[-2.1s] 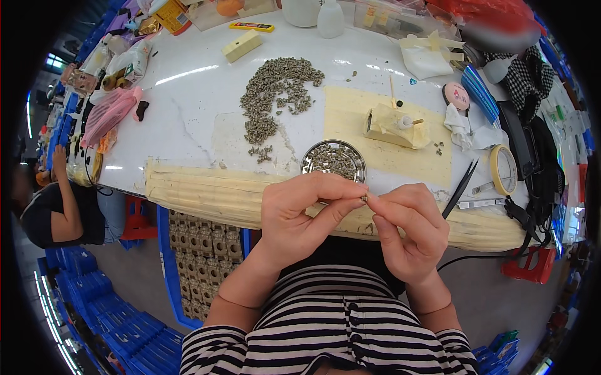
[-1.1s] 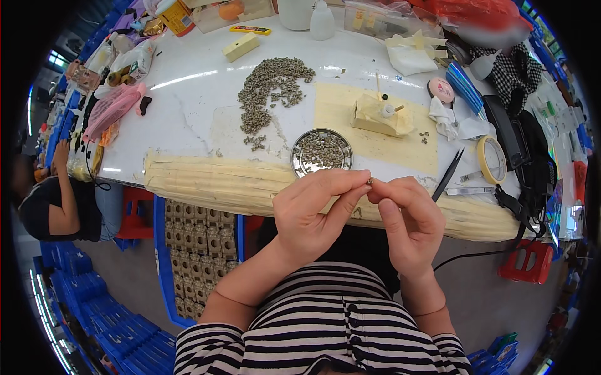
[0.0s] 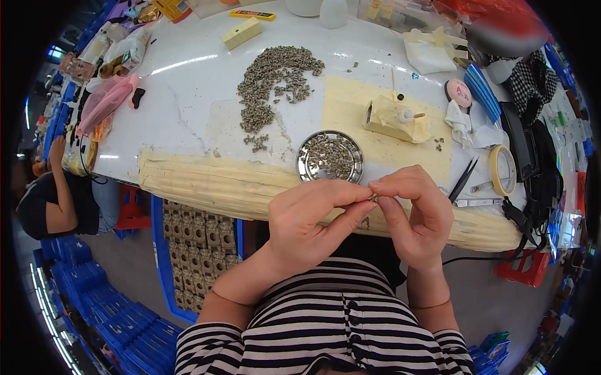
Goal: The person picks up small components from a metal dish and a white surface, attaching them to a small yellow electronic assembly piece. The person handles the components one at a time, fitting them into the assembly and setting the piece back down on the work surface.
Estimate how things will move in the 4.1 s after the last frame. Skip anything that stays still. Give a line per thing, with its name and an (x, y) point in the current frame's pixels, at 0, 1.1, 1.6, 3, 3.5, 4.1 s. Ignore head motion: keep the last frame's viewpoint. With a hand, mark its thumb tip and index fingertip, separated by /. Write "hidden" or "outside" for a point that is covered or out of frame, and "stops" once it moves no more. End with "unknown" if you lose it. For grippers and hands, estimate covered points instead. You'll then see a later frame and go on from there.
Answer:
small grey metal component: (375, 198) (369, 198) (368, 200) (367, 198) (364, 193) (362, 189)
left hand: (366, 206)/(366, 190) (357, 202)/(363, 189) (360, 203)/(360, 192) (353, 201)/(358, 191) stops
right hand: (375, 196)/(378, 187) (372, 195)/(376, 196) (371, 199)/(375, 199) (371, 208)/(376, 196) (369, 211)/(371, 195) (365, 205)/(367, 187)

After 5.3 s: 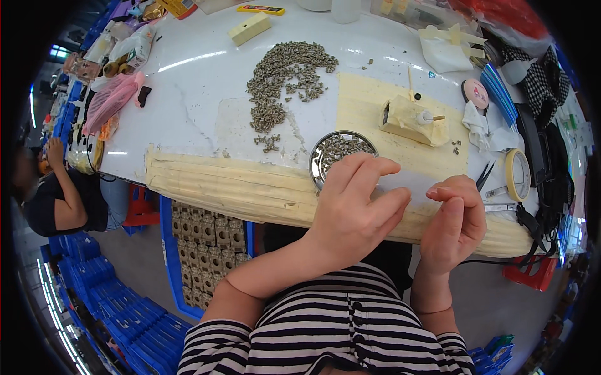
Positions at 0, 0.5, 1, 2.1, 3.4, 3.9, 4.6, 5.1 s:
left hand: (392, 203)/(402, 194) (366, 183)/(370, 169) (277, 150)/(274, 143) (272, 130)/(271, 118) (374, 187)/(370, 136) (377, 178)/(378, 149) (375, 186)/(388, 180) (372, 183)/(377, 171)
right hand: (447, 198)/(438, 194) (446, 198)/(435, 195) (440, 197)/(430, 195) (425, 199)/(420, 194) (386, 183)/(395, 176) (390, 188)/(402, 180) (385, 188)/(395, 178) (385, 181)/(394, 174)

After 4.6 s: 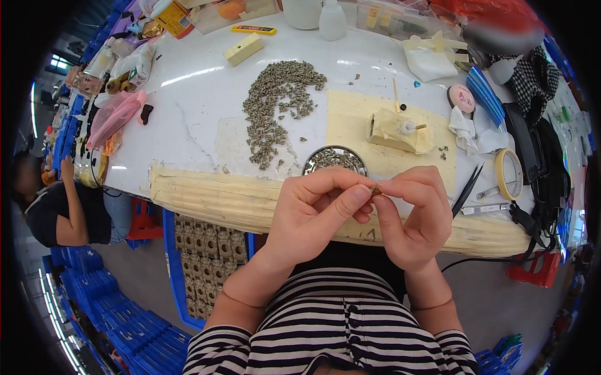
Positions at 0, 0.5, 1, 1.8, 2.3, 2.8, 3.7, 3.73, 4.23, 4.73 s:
small grey metal component: (376, 191) (372, 190) (372, 191) (377, 199) (377, 189) (372, 183) (376, 196) (376, 196) (369, 186) (364, 170)
left hand: (362, 195)/(375, 188) (360, 192)/(363, 181) (357, 197)/(363, 186) (364, 201)/(369, 187) (364, 198)/(366, 183) (360, 191)/(364, 175) (365, 195)/(370, 183) (365, 195)/(370, 183) (358, 188)/(361, 178) (356, 176)/(354, 164)
right hand: (373, 196)/(380, 186) (372, 190)/(379, 182) (376, 191)/(379, 182) (377, 195)/(380, 194) (377, 191)/(383, 188) (376, 191)/(376, 180) (376, 193)/(381, 190) (376, 192)/(381, 190) (396, 183)/(402, 174) (433, 137)/(440, 129)

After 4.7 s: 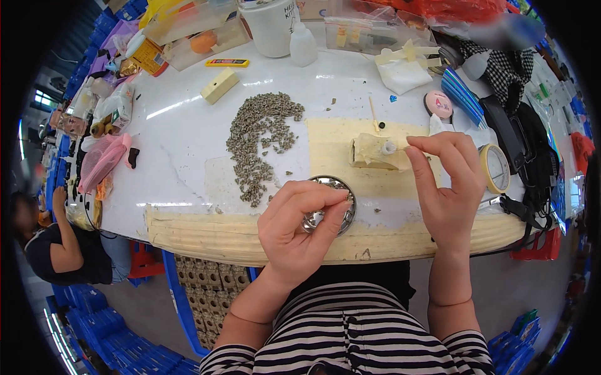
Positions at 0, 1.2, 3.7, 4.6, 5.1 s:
small grey metal component: (348, 197) (353, 202) hidden (355, 210) (350, 201)
needle applicator with tan handle: (403, 146) (392, 190) (392, 188) (399, 145) (399, 145)
right hand: (412, 153)/(418, 144) (400, 186)/(393, 178) (399, 184)/(395, 178) (365, 205)/(361, 197) (355, 219)/(352, 196)

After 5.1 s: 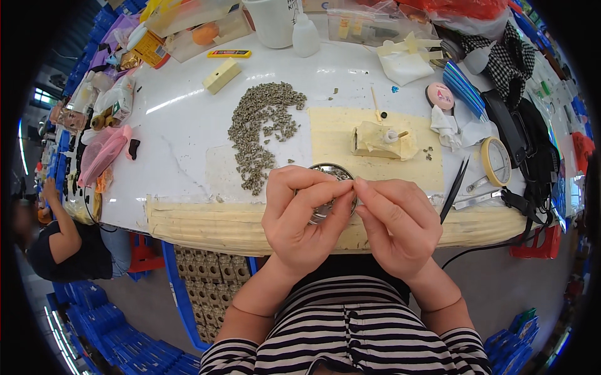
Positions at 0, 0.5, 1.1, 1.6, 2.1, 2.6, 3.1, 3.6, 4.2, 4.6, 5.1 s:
small grey metal component: (354, 188) (361, 193) (369, 202) (355, 186) (366, 196) (368, 205) (359, 192) (364, 195) (365, 197) (359, 193) (358, 192)
left hand: (348, 193)/(346, 183) (352, 196)/(353, 188) (359, 205)/(361, 196) (351, 192)/(349, 183) (356, 199)/(358, 191) (359, 205)/(362, 197) (352, 198)/(351, 189) (351, 198)/(351, 190) (354, 200)/(355, 191) (352, 198)/(351, 189) (349, 197)/(350, 188)
right hand: (359, 206)/(357, 182) (363, 203)/(365, 185) (373, 195)/(359, 195) (362, 207)/(361, 186) (368, 207)/(367, 190) (364, 213)/(359, 198) (361, 209)/(360, 185) (366, 208)/(366, 186) (366, 207)/(362, 192) (363, 206)/(360, 185) (365, 209)/(365, 191)

